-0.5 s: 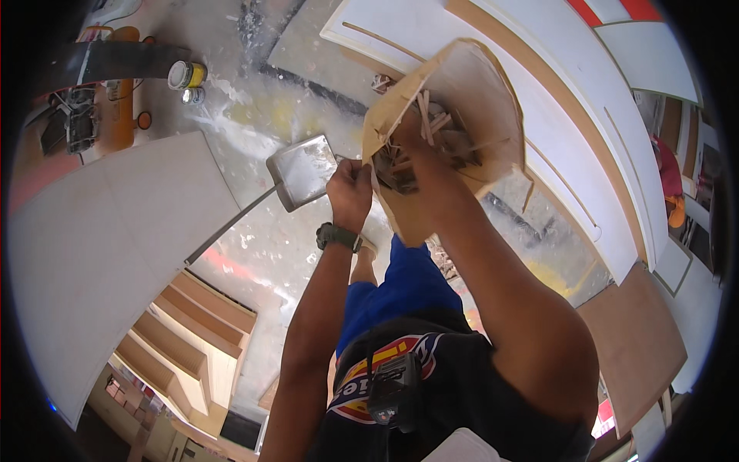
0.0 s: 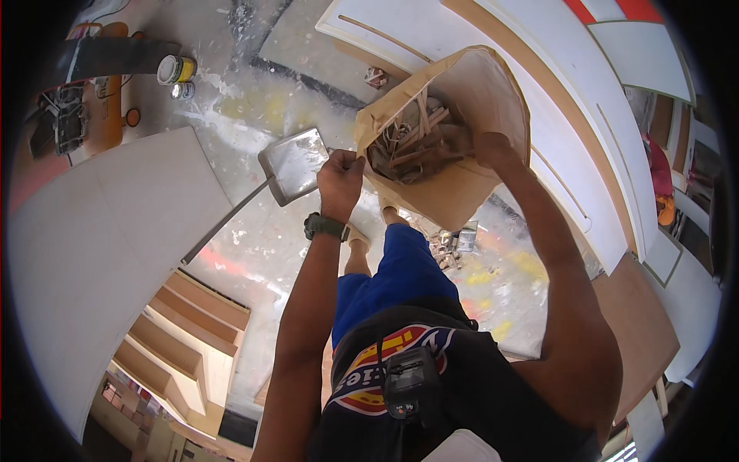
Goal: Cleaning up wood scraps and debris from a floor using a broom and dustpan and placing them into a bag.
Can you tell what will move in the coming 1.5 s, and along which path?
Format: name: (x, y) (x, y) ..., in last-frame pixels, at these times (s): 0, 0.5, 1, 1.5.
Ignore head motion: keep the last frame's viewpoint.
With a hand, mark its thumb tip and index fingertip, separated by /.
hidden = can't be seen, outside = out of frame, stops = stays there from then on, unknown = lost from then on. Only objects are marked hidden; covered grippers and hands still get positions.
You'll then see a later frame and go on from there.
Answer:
brown paper bag of wood scraps: (443, 136) (435, 141) (435, 144) (430, 158)
left hand: (360, 158)/(358, 159) (364, 167)/(363, 168) (370, 174)/(366, 174) (195, 263)/(213, 258)
right hand: (468, 151)/(473, 143) (472, 100)/(470, 100) (431, 99)/(437, 96) (512, 182)/(520, 168)

